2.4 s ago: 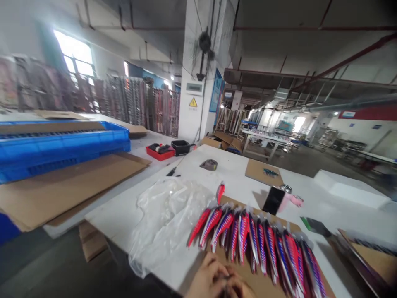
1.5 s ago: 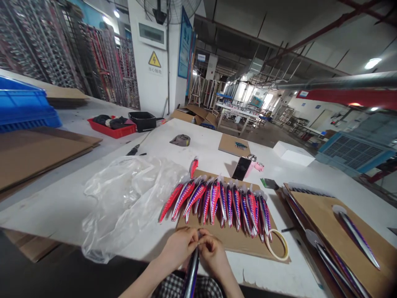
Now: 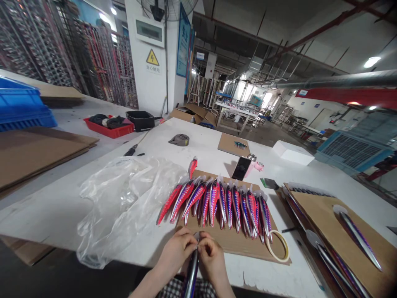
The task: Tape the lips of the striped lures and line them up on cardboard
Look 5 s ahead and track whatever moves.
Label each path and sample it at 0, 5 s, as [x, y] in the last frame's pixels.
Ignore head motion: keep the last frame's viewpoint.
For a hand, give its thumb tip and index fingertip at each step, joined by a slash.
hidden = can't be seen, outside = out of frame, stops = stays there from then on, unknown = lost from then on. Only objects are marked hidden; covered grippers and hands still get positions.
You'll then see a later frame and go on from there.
purple and silver striped lure: [192, 272] [203, 196]
left hand: [193, 244]/[196, 250] [212, 269]/[210, 277]

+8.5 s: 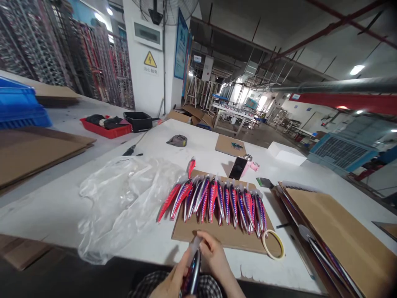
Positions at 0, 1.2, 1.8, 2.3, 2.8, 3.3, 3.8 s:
right hand: [201, 242]/[197, 233] [201, 246]/[196, 249] [202, 243]/[197, 247] stops

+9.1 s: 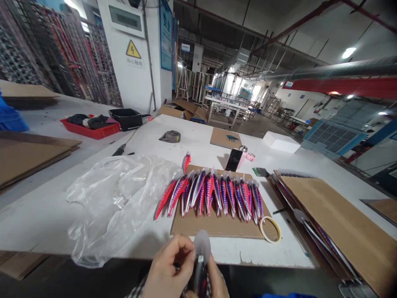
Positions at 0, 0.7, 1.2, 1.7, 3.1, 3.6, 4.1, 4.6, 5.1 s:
left hand: [192, 251]/[192, 255] [194, 249]/[193, 255] [193, 251]/[192, 259] [187, 248]/[186, 253] [201, 258]/[203, 260] unknown

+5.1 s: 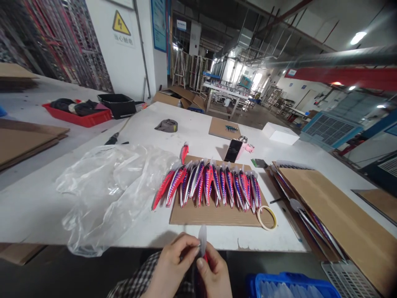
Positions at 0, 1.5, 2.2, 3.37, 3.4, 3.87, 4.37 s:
purple and silver striped lure: [201, 265] [201, 270] [199, 272] [200, 274] [200, 274] [199, 276] [197, 279]
left hand: [195, 248]/[199, 250] [195, 252]/[197, 252] [193, 254]/[195, 255] [192, 255]/[194, 261] [191, 255]/[193, 261] [190, 257]/[191, 259] [192, 253]/[192, 253]
right hand: [200, 260]/[195, 242] [195, 264]/[194, 243] [194, 269]/[193, 246] [195, 270]/[193, 247] [194, 270]/[193, 247] [190, 275]/[189, 250] [194, 277]/[187, 250]

